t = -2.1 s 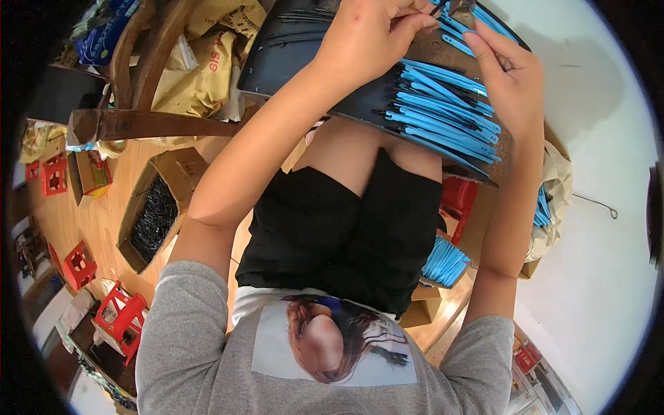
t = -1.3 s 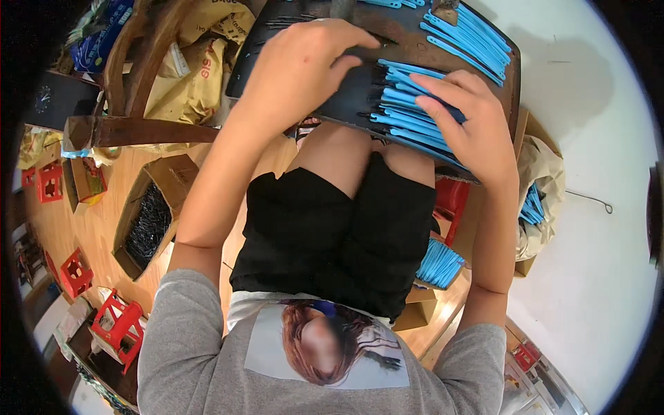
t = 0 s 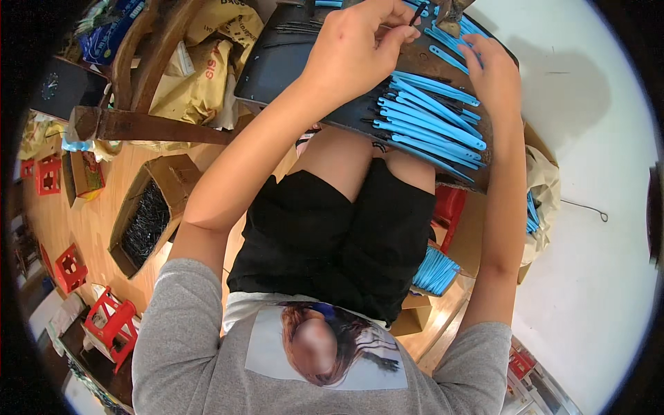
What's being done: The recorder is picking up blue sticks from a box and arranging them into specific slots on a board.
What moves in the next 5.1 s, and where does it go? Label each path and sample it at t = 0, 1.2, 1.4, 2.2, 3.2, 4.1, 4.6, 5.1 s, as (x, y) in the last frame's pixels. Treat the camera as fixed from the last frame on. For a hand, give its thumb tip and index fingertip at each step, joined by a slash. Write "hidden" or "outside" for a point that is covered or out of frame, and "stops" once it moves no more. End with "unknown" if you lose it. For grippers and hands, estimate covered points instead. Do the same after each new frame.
blue plastic strip: (450, 43) (394, 166) (421, 100) (449, 42) (459, 39) (421, 77) hidden hidden
thin black stick: (414, 18) (321, 164) (349, 134) (425, 28) (434, 23) hidden hidden hidden
left hand: (407, 10)/(403, 6) (365, 165)/(366, 180) (387, 126)/(386, 144) (425, 60)/(429, 52) (424, 23)/(424, 21) (369, 34)/(375, 23) (329, 24)/(333, 16) (340, 16)/(345, 5)
right hand: (470, 55)/(471, 46) (410, 144)/(404, 119) (420, 125)/(414, 95) (461, 61)/(459, 49) (475, 63)/(473, 50) (464, 98)/(460, 76) (463, 66)/(462, 50) (473, 70)/(472, 52)

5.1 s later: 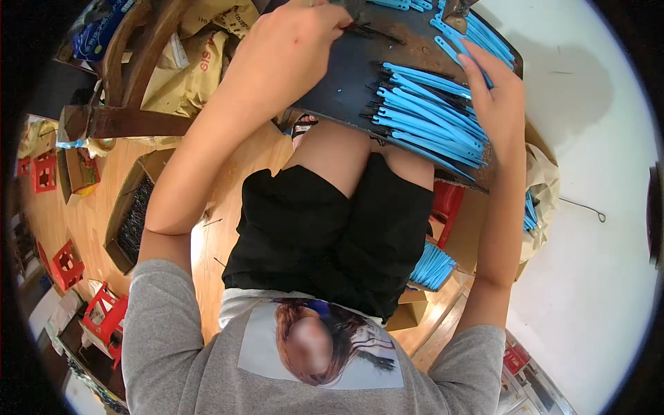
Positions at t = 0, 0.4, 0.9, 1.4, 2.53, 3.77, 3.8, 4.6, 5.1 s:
blue plastic strip: (470, 56) (448, 35) (454, 35) (443, 43) (421, 74) hidden hidden hidden hidden
thin black stick: (353, 26) (424, 8) (430, 11) (431, 53) hidden hidden hidden hidden hidden
blue plastic strip: hidden hidden hidden hidden (506, 80) (452, 37) (452, 37) (456, 37) (439, 38)
left hand: (336, 8)/outside outside (418, 8)/(409, 1) (423, 53)/(422, 47) (347, 16)/(349, 6) (411, 5)/(408, 3) (411, 6)/(408, 4) (416, 10)/(408, 7) (417, 33)/(417, 31)
right hand: (471, 64)/(471, 47) (451, 56)/(452, 40) (456, 52)/(457, 37) (445, 69)/(445, 43) (529, 100)/(536, 81) (462, 63)/(464, 47) (463, 60)/(465, 43) (465, 53)/(469, 35) (447, 51)/(451, 37)

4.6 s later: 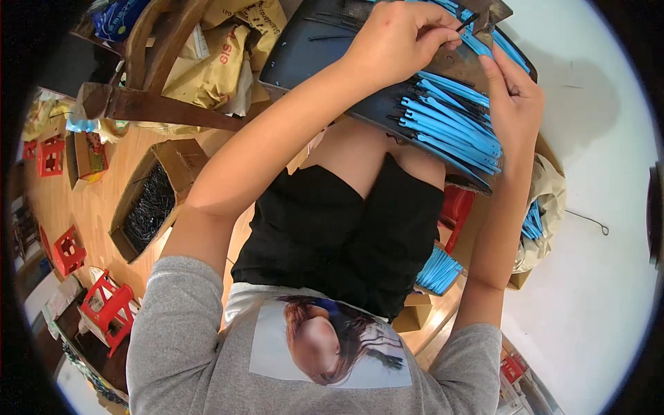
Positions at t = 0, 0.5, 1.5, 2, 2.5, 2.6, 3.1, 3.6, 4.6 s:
blue plastic strip: (481, 49) (463, 49) (479, 56) (466, 49) (439, 77) (442, 78) (446, 81) hidden hidden
thin black stick: (464, 24) (445, 29) (456, 28) (448, 55) hidden hidden hidden hidden hidden
blue plastic strip: hidden hidden hidden hidden hidden hidden (470, 48) (483, 54) (478, 46)
left hand: (446, 20)/(439, 16) (444, 42)/(444, 40) (453, 45)/(454, 41) (448, 46)/(446, 43) (378, 56)/(384, 44) (369, 52)/(375, 40) (367, 45)/(374, 38) (440, 31)/(441, 25) (444, 14)/(442, 9)
right hand: (490, 65)/(493, 48) (471, 62)/(475, 49) (486, 66)/(490, 50) (472, 62)/(473, 45) (461, 104)/(460, 86) (467, 99)/(467, 80) (480, 63)/(473, 45) (487, 64)/(484, 45) (488, 62)/(488, 44)

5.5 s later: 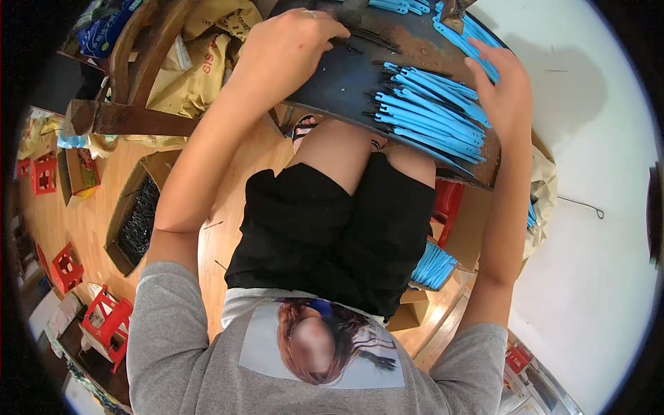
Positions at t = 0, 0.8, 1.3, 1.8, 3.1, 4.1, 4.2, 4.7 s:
blue plastic strip: (472, 52) (492, 57) (545, 119) (546, 152) (454, 45) hidden hidden hidden
thin black stick: hidden (377, 12) (358, 10) (367, 9) (432, 24) hidden hidden hidden
blue plastic strip: hidden hidden hidden hidden hidden (462, 56) (461, 55) (516, 95)
left hand: (339, 49)/(347, 39) outside (368, 21)/(366, 12) (370, 24)/(372, 16) (427, 47)/(430, 39) (351, 49)/(361, 41) (350, 49)/(359, 43) (381, 2)/outside
right hand: (479, 71)/(478, 53) (497, 70)/(491, 48) (568, 135)/(560, 99) (552, 140)/(546, 124) (465, 60)/(468, 46) (490, 89)/(488, 71) (488, 90)/(484, 72) (551, 89)/(552, 78)

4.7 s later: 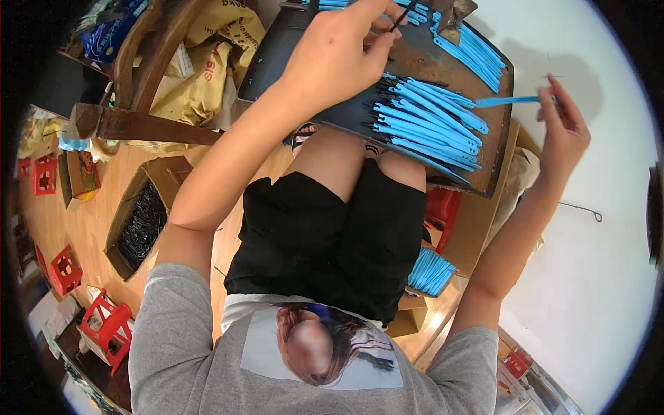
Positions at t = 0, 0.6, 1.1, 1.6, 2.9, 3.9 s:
blue plastic strip: (513, 101) (456, 50) (464, 51) (460, 43) hidden hidden
thin black stick: (399, 19) (422, 31) (432, 31) (426, 26) hidden hidden
left hand: (385, 12)/(383, 3) (419, 54)/(421, 42) (421, 28)/(420, 18) (416, 23)/(415, 17) (352, 53)/(362, 44) (395, 54)/(400, 41)
right hand: (546, 94)/(547, 83) (469, 68)/(468, 48) (475, 69)/(473, 52) (470, 65)/(468, 51) (482, 86)/(481, 67) (492, 88)/(485, 61)

